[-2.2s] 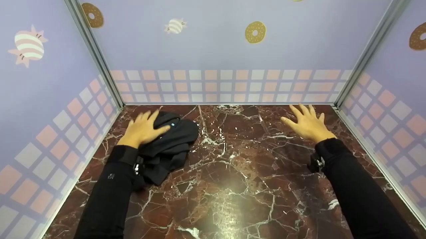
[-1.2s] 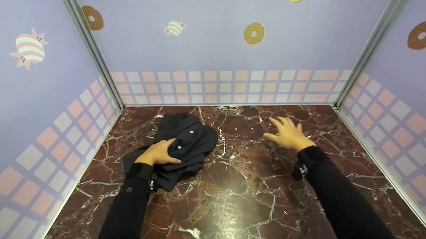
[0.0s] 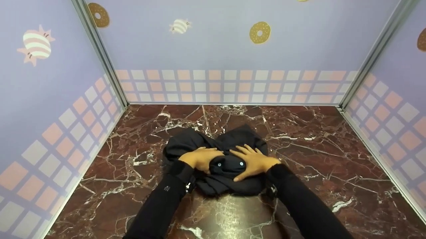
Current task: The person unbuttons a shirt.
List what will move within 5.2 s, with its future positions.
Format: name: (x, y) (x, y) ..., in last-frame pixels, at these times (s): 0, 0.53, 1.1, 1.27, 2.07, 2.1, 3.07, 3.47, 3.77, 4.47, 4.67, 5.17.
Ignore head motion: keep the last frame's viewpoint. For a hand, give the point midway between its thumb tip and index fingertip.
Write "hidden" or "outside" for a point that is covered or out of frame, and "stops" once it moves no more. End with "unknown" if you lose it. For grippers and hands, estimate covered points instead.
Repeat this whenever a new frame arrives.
black button-up shirt: (222, 163) (231, 157) (229, 159) (230, 160) (232, 155) (232, 155) (240, 165) (240, 166) (237, 164) (238, 162) (239, 162) (246, 160)
left hand: (216, 162) (223, 151) (205, 133) (207, 144) (207, 126) (207, 126) (234, 152) (232, 151) (215, 130) (205, 124) (205, 128) (210, 145)
right hand: (230, 160) (231, 162) (236, 139) (233, 145) (229, 159) unknown

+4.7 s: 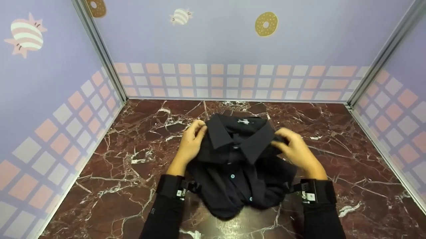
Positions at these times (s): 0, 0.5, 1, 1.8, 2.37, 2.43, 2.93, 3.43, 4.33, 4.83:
black button-up shirt: (241, 163) (248, 162) (240, 155) (237, 160) (237, 161) (237, 157) (239, 148) (244, 146) (245, 137) (251, 145)
left hand: (206, 126) (211, 144) (200, 111) (182, 137) (209, 149) (207, 146) (204, 137) (200, 138) (207, 92) (248, 144)
right hand: (269, 139) (293, 122) (276, 107) (278, 137) (264, 152) (267, 148) (268, 132) (224, 166) (232, 158) (252, 140)

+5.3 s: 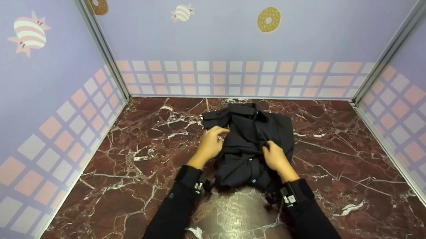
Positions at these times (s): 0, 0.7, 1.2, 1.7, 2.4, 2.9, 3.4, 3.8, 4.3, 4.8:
black button-up shirt: (250, 145) (253, 142) (258, 144) (257, 145) (254, 146) (249, 148) (244, 149) (242, 149) stops
left hand: (227, 135) (228, 131) (220, 124) (234, 145) (218, 136) (218, 124) (208, 150) (177, 133) (162, 130) (201, 145)
right hand: (261, 144) (246, 138) (253, 143) (244, 146) (259, 142) (263, 139) unknown

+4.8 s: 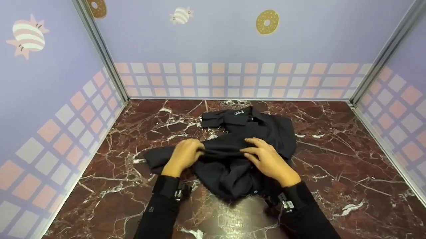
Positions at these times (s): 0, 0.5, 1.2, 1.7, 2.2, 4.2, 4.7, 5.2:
left hand: (201, 147) (156, 138) (198, 148) (182, 146) (196, 146) (175, 137) (143, 148) unknown
right hand: (241, 150) (246, 158) (253, 160) (254, 160) (252, 158) (238, 171) unknown

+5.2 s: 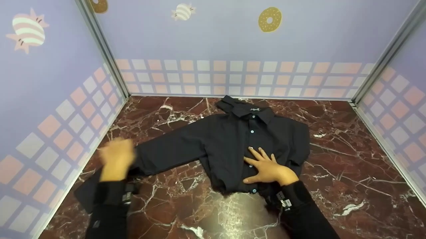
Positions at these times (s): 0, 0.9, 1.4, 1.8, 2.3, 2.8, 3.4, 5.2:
black button-up shirt: (243, 146) (244, 146) (245, 147) (246, 148) (247, 148) (235, 149) (234, 150) (240, 155)
right hand: (241, 167) (241, 162) (238, 166) (288, 132) (277, 129) (232, 175) (232, 160) (247, 139)

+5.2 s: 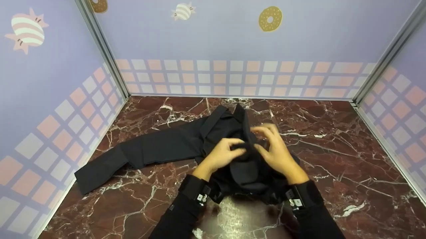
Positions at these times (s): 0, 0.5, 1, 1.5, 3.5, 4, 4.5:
left hand: (245, 144) (240, 159) (234, 149) (240, 138) unknown
right hand: (247, 139) (283, 128) unknown

